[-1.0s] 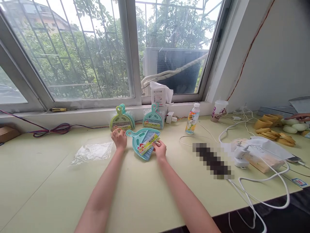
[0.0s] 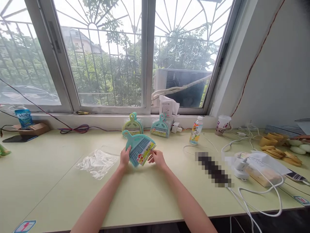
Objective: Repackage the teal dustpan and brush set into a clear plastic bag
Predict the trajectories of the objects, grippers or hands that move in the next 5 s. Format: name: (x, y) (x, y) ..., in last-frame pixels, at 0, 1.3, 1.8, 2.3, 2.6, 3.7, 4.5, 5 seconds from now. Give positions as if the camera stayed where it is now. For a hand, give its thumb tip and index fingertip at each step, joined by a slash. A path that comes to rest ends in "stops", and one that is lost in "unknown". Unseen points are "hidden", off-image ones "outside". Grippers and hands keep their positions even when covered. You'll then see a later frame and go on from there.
teal dustpan: (139, 148) (147, 157) (145, 155) (142, 153) (141, 152) (143, 152) (152, 160) (152, 160)
teal hand brush: (140, 147) (147, 158) (145, 156) (143, 154) (141, 152) (143, 153) (150, 161) (149, 162)
yellow label card: (146, 153) (167, 146) (163, 149) (162, 155) (162, 154) (186, 152) stops
left hand: (132, 145)/(133, 148) (138, 147)/(138, 156) unknown
right hand: (150, 148)/(151, 152) (171, 151)/(170, 149) (168, 153)/(167, 149) (164, 158)/(162, 152) (162, 160)/(163, 152) (165, 150)/(162, 143) (153, 149)/(153, 154) (150, 151)/(152, 153)

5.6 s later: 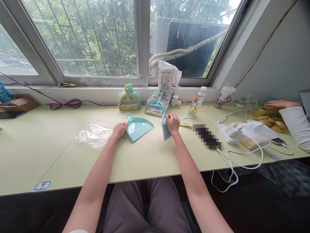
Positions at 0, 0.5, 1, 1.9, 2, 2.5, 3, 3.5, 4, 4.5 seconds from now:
teal dustpan: (139, 127) (132, 128) (132, 128) (134, 128) (135, 128) stops
teal hand brush: (166, 126) (166, 133) (166, 133) (165, 137) (165, 136) (156, 123) stops
left hand: (128, 124)/(128, 130) (118, 121)/(119, 122) (119, 122)/(121, 124) (123, 122)/(122, 118) (124, 124)/(124, 121) (123, 124)/(124, 125) stops
right hand: (167, 116)/(165, 120) (155, 122)/(152, 120) (156, 112)/(155, 111) (161, 129)/(162, 128) (160, 129)/(160, 127) (157, 112)/(155, 112) (160, 108)/(160, 110) (162, 104)/(160, 102) (155, 112)/(157, 108) (158, 112)/(156, 108)

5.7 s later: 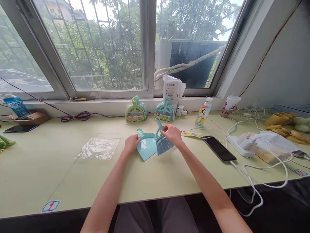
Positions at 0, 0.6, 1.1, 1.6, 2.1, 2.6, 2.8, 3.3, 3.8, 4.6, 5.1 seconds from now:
teal dustpan: (147, 146) (159, 153) (155, 149) (156, 150) (156, 149) (154, 138) (151, 134) (147, 132) (150, 134) stops
teal hand brush: (163, 140) (158, 153) (155, 150) (155, 151) (155, 149) (153, 139) (151, 135) (147, 133) (151, 135) (152, 130) (151, 130)
yellow label card: (192, 135) (192, 135) (192, 135) (192, 135) (192, 135) (196, 134) (191, 133) (182, 133) (164, 129) (155, 137) (154, 136)
left hand: (139, 138)/(138, 142) (154, 145)/(152, 142) (153, 138)/(150, 135) (153, 140)/(154, 141) (153, 139)/(153, 141) (149, 137)/(149, 137) (146, 136)/(145, 133) (144, 134)/(141, 131) (147, 134)/(146, 131) (149, 137)/(147, 132) (148, 138)/(146, 131)
right hand: (160, 132)/(163, 133) (157, 140)/(158, 141) (157, 140)/(156, 136) (157, 139)/(156, 140) (157, 137)/(156, 137) (178, 133)/(181, 130) (178, 134)/(176, 132) (176, 137)/(173, 129) (163, 131)/(162, 123) (149, 144)/(147, 133) (152, 140)/(152, 131)

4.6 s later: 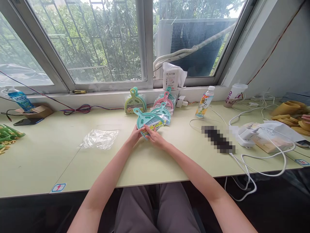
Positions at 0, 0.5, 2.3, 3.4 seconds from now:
teal dustpan: (149, 122) (148, 122) (142, 121) (147, 126)
yellow label card: (152, 128) (151, 127) hidden (150, 135)
left hand: (146, 128)/(145, 123) (145, 129)/(144, 122) (140, 126)/(138, 121) (141, 125)/(142, 122)

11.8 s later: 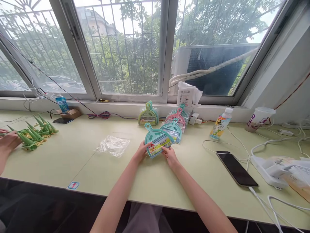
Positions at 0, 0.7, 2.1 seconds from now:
teal dustpan: (158, 141) (158, 142) (155, 151)
teal hand brush: (158, 140) (158, 140) (155, 149)
clear plastic bag: (113, 146) (113, 146) (133, 138)
left hand: (153, 142)/(153, 141) (145, 138)/(149, 140) (133, 142)/(134, 142)

